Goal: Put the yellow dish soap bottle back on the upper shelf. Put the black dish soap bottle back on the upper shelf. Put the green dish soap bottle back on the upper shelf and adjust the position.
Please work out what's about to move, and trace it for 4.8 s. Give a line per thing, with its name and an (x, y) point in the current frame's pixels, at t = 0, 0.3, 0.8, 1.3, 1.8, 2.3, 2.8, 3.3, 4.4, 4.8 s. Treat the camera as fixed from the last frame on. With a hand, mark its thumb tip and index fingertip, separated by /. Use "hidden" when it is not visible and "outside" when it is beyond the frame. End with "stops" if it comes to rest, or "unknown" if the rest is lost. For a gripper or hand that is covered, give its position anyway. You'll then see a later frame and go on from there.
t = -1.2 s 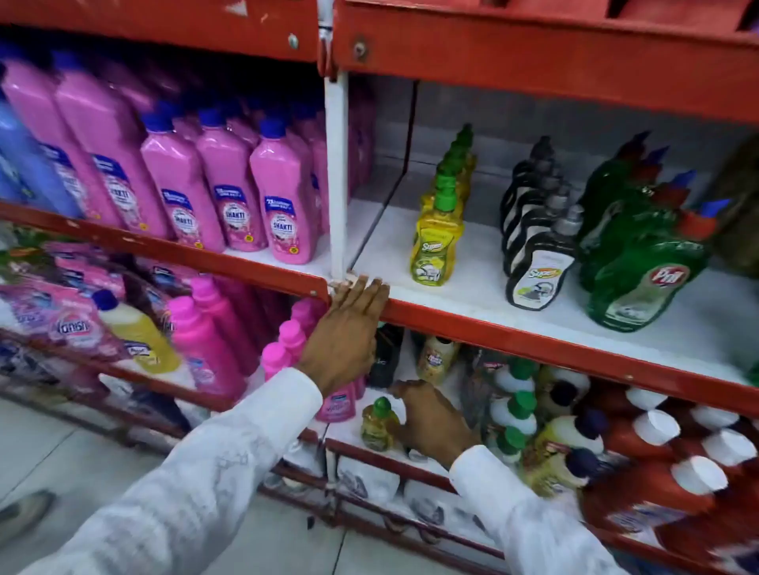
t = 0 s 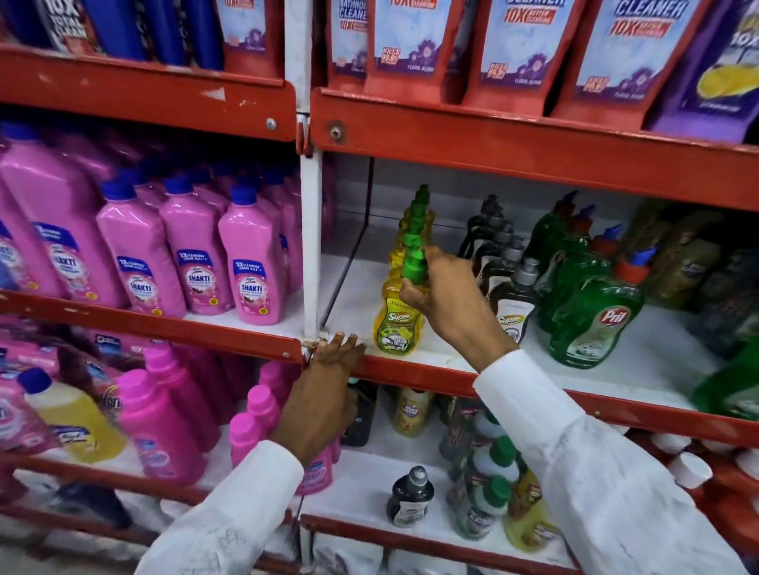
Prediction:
yellow dish soap bottle: (400, 312) (401, 318) (414, 317) stops
black dish soap bottle: (410, 498) (410, 498) (410, 498) (416, 487) (516, 340) (493, 339) (456, 331) stops
green Pril dish soap bottle: (734, 387) (734, 387) (734, 387) (734, 387) (734, 387) (734, 387) (734, 387) outside (621, 343) (625, 344)
left hand: (344, 387)/(367, 335) (355, 391)/(363, 339) (402, 401)/(406, 360) (396, 407)/(406, 359) (440, 408)/(450, 365) (459, 406)/(459, 368) (523, 428)/(532, 383) (555, 439)/(562, 391) (580, 377)/(573, 348) (588, 379)/(577, 351)
right hand: (408, 285)/(413, 268) (402, 286)/(417, 255) (442, 434)/(438, 428) (428, 491)/(426, 471) (546, 323)/(557, 291) (517, 314)/(529, 285) (644, 378)/(700, 366) (728, 367)/outside (620, 383)/(622, 352) (628, 384)/(627, 356)

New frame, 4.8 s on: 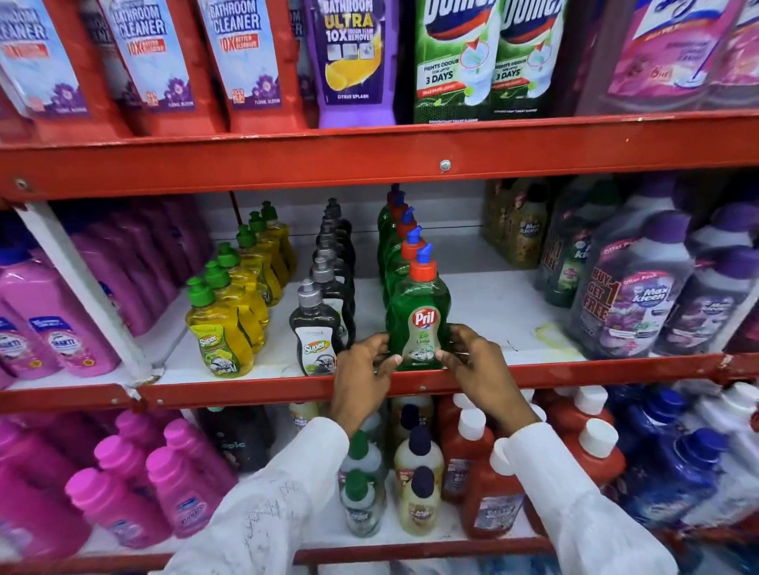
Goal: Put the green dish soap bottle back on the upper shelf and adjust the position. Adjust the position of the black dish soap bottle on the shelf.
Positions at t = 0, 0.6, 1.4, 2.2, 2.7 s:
black dish soap bottle: (317, 334) (317, 334) (338, 335) (334, 335) (312, 333)
left hand: (401, 358)/(393, 333) (398, 358)/(390, 332) (309, 367)/(309, 340) (315, 368)/(312, 341) (196, 382)/(203, 365)
right hand: (439, 354)/(439, 327) (435, 357)/(440, 329) (346, 360)/(342, 335) (352, 363)/(352, 340) (304, 374)/(299, 363)

